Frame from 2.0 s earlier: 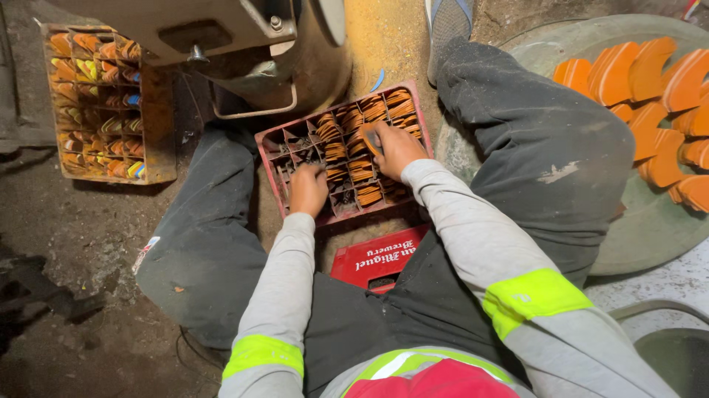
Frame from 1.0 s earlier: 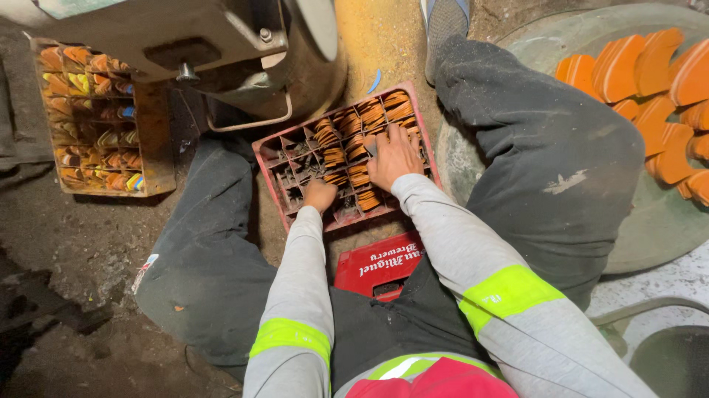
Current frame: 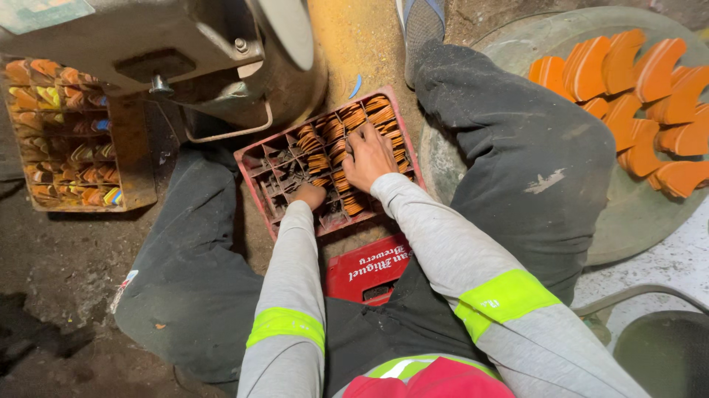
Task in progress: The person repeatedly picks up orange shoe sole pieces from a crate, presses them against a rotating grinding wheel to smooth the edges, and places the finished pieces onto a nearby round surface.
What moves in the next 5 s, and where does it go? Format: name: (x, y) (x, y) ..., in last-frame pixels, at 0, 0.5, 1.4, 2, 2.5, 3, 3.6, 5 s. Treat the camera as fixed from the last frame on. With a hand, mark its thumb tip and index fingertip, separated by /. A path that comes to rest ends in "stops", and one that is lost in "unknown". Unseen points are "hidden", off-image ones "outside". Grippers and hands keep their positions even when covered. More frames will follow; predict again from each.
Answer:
left hand: (327, 185)/(317, 185) (322, 188)/(318, 182) (316, 168)/(316, 170) (326, 183)/(321, 172) (319, 183)/(322, 181) (317, 185)/(318, 178) (319, 178)/(315, 183) (320, 173)/(319, 175)
right hand: (342, 152)/(345, 143) (341, 162)/(338, 142) (330, 182)/(323, 167) (320, 178)/(316, 166) (321, 179)/(313, 166) (324, 186)/(315, 170) (321, 180)/(313, 167) (326, 180)/(315, 169)

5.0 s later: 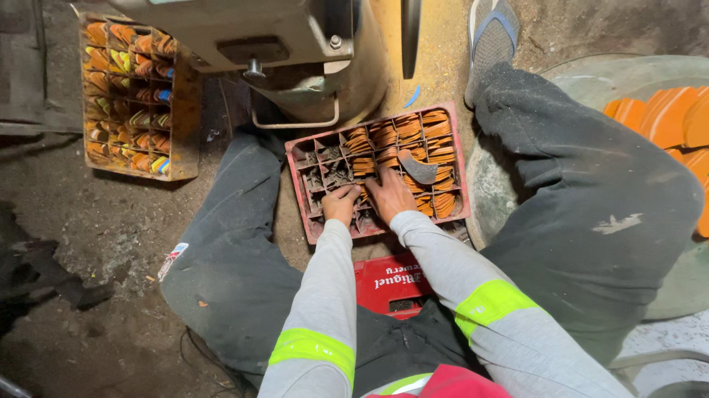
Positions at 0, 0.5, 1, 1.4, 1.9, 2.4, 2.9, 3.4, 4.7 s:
gray curved piece: (418, 169) (418, 169) (418, 169) (418, 169) (413, 162) (408, 155) (404, 148) (407, 155) hidden
stack of orange sole pieces: hidden hidden hidden (355, 178) (389, 189) (387, 179) (363, 174) hidden (442, 171)
left hand: (361, 175)/(360, 177) (358, 175)/(355, 174) (352, 179)/(352, 180) (342, 166)/(346, 147) (386, 163)/(383, 140) (377, 144)/(375, 131) (374, 167)/(365, 141) (386, 172)/(373, 148) (411, 112)/(406, 93)
right hand: (368, 183)/(359, 170) (367, 189)/(350, 174) (365, 183)/(352, 170) (353, 175)/(358, 151) (376, 152)/(396, 145) (381, 195)/(408, 181) (413, 166)/(412, 152) (410, 172)/(414, 155) (418, 84)/(409, 53)

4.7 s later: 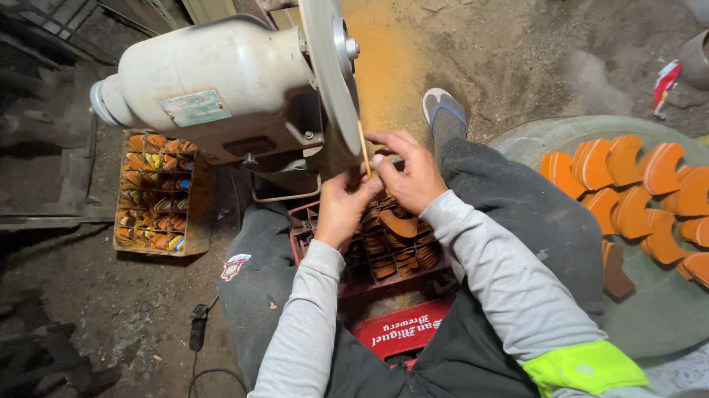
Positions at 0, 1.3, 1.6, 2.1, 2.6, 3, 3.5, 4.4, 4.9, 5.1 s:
orange curved sole piece: (364, 149) (364, 163) (371, 163) (361, 155) (387, 177) (385, 165) (359, 138) (386, 181) (358, 135) (361, 148)
left hand: (380, 180)/(376, 166) (385, 196)/(381, 181) (386, 191)/(373, 176) (378, 189)/(374, 181) (379, 201)/(349, 189) (393, 206)/(378, 177) (371, 170)/(375, 163) (381, 196)/(359, 176) (369, 162)/(377, 166) (372, 177)/(379, 178)
right hand: (381, 159)/(371, 138) (391, 174)/(370, 151) (400, 173)/(377, 151) (391, 175)/(366, 149) (404, 180)/(397, 163) (390, 180)/(403, 173) (382, 157)/(365, 133) (403, 179)/(395, 155) (386, 155)/(359, 135) (391, 166)/(364, 151)

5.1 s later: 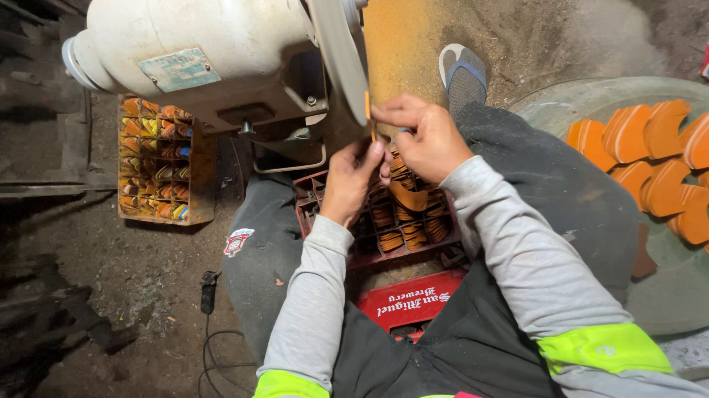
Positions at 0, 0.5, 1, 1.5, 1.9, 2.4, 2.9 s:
orange curved sole piece: (369, 114) (367, 97) (384, 144) (371, 113) (384, 120) (383, 154) (390, 139)
left hand: (381, 146)/(388, 147) (378, 127)/(385, 134) (383, 159)/(370, 141) (383, 145)/(388, 139) (390, 152)/(387, 140) (379, 168)/(370, 152) (393, 165)/(386, 149)
right hand: (402, 134)/(373, 118) (394, 119)/(369, 99) (416, 154)/(391, 144) (393, 139)/(375, 114) (411, 138)/(390, 124) (407, 167)/(400, 161) (418, 146)/(392, 134)

